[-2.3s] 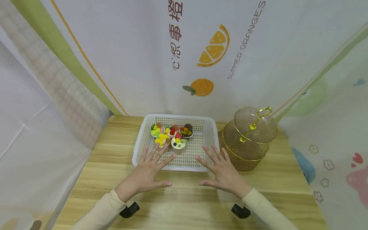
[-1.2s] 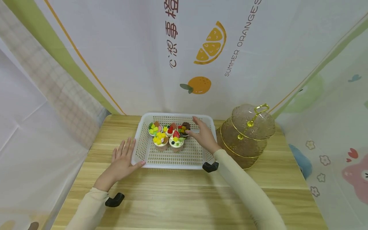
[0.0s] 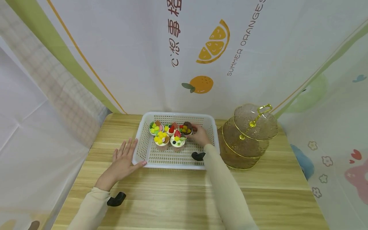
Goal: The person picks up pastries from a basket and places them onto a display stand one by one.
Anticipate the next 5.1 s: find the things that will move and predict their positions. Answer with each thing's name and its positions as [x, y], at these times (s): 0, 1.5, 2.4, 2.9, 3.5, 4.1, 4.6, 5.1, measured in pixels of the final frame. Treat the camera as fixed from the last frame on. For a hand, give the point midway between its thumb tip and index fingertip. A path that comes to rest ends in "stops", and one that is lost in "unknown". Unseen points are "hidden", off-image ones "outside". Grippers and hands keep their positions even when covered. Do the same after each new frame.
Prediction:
chocolate cupcake with mixed fruit: [186, 129] [185, 119] [199, 134] [211, 138] [255, 130] [262, 124] stops
right hand: [185, 130] [184, 121] [198, 136] [212, 141] [255, 135] [263, 129] stops

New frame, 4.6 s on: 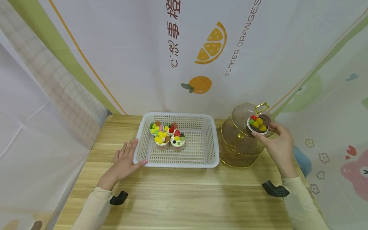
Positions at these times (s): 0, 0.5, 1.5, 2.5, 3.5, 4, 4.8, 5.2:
right hand: [259, 128] [259, 128] [255, 143] [193, 133] [176, 125] [172, 127] stops

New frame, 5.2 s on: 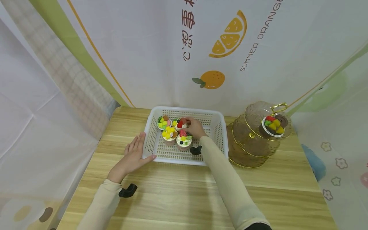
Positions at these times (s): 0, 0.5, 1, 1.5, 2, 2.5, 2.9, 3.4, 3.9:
cream cupcake with two strawberries: [180, 124] [182, 123] [184, 119] [187, 117] [194, 121] [213, 133] [228, 137] [244, 140] [249, 137]
right hand: [180, 124] [180, 123] [182, 120] [184, 118] [192, 122] [211, 132] [227, 138] [244, 144] [247, 141]

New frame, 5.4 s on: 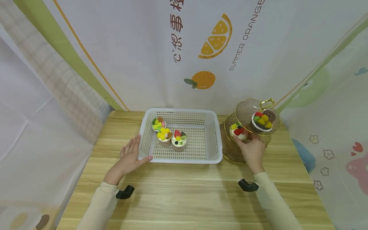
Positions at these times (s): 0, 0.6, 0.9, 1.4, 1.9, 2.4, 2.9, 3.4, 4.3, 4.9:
right hand: [237, 135] [236, 136] [236, 137] [240, 142] [211, 135] [181, 118] [167, 118] [164, 119] [159, 124] [158, 126]

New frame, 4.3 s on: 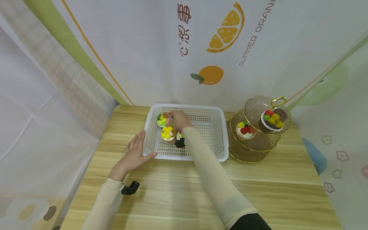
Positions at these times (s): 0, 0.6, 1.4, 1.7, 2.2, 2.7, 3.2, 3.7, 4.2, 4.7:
cupcake with green, yellow and pink toppings: [164, 119] [164, 120] [164, 120] [164, 119] [164, 114] [170, 112] [184, 116] [202, 127] [231, 141] [264, 149]
right hand: [164, 120] [163, 122] [163, 121] [162, 120] [162, 116] [168, 113] [182, 119] [201, 130] [232, 144] [264, 151]

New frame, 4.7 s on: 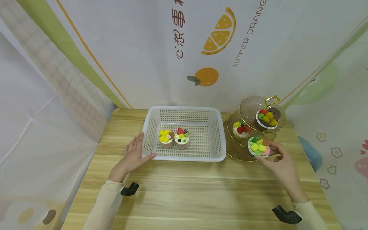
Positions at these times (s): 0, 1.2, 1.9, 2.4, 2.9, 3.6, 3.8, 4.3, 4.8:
cupcake with green, yellow and pink toppings: [259, 146] [264, 134] stops
right hand: [259, 149] [265, 135] [263, 135] [262, 135] [272, 138] [221, 142] [203, 135] [185, 132] [180, 136]

